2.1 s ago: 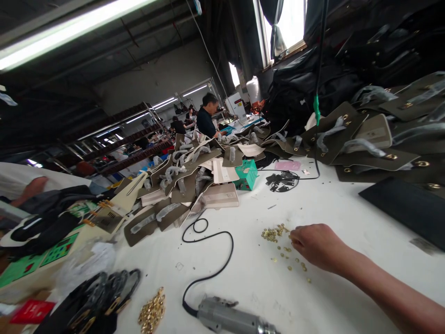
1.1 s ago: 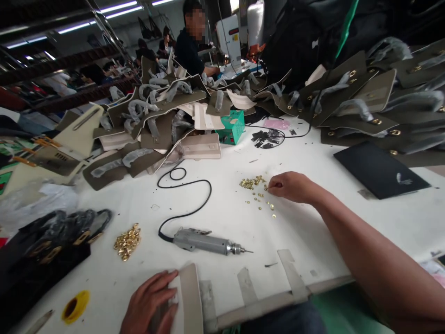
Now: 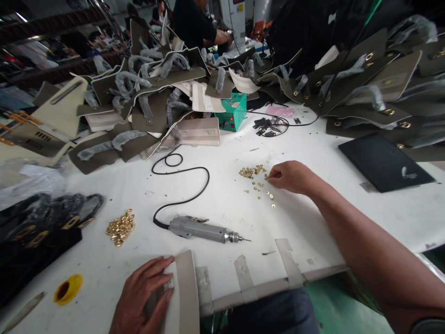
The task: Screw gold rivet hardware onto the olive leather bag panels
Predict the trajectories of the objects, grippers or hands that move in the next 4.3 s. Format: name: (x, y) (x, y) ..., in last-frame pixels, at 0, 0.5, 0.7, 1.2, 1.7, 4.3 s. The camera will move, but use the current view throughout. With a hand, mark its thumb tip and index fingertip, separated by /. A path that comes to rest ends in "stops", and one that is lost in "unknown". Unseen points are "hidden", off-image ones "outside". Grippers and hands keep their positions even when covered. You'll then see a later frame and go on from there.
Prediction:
left hand: (167, 292)/(170, 278) (166, 292)/(170, 279) (167, 292)/(171, 279) (167, 292)/(171, 280) (166, 293)/(170, 281) (159, 311)/(164, 301)
right hand: (273, 179)/(272, 182) (273, 180)/(272, 181) (274, 181)/(276, 184) (289, 198)/(288, 200) (293, 176)/(292, 171) (270, 202)/(274, 207)

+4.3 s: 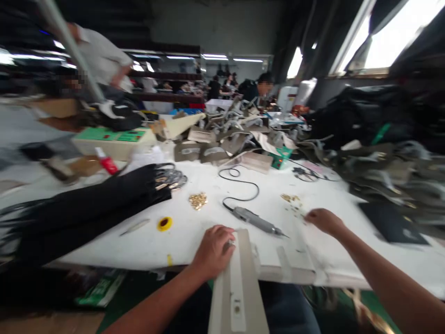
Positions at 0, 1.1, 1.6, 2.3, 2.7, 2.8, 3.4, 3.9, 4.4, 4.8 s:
olive leather panel with beige backing: (237, 286) (237, 286) (237, 286) (237, 286) (237, 286) (237, 286) (237, 286) (237, 286) (243, 290) (245, 298)
right hand: (306, 217)/(309, 222) (303, 215)/(306, 218) (303, 215)/(307, 219) (315, 224)/(312, 225) (315, 220)/(314, 225) (315, 220)/(315, 225) (316, 219)/(314, 223) (256, 241)/(260, 249) (244, 242)/(244, 248) (235, 243)/(234, 245)

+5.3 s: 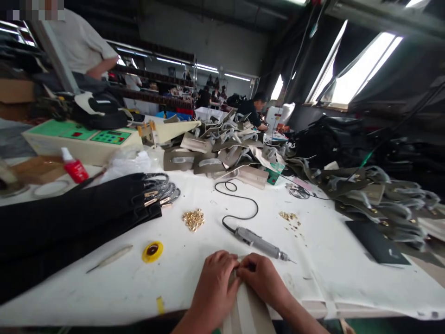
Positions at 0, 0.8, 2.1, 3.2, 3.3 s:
grey electric screwdriver: (261, 244) (261, 244) (261, 244) (286, 227) (276, 232)
olive leather panel with beige backing: (247, 306) (244, 299) outside (252, 330) outside
right hand: (242, 272)/(240, 274) (243, 274)/(242, 275) (241, 261)/(237, 257) (274, 229)/(273, 234) (259, 237)/(261, 239)

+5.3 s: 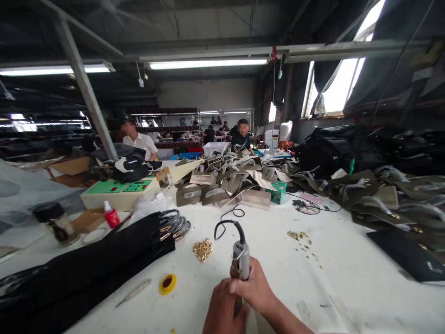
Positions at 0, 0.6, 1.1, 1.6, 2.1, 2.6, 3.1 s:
grey electric screwdriver: (241, 269) (268, 261) (278, 270) stops
olive leather panel with beige backing: (250, 323) (254, 315) (252, 327) outside outside outside outside
left hand: (246, 308)/(250, 287) (245, 310)/(243, 279) (245, 319)/(236, 310) unknown
right hand: (228, 287)/(240, 277) (272, 267)/(269, 257) (289, 330)/(280, 303) outside (273, 317)/(266, 317) outside outside

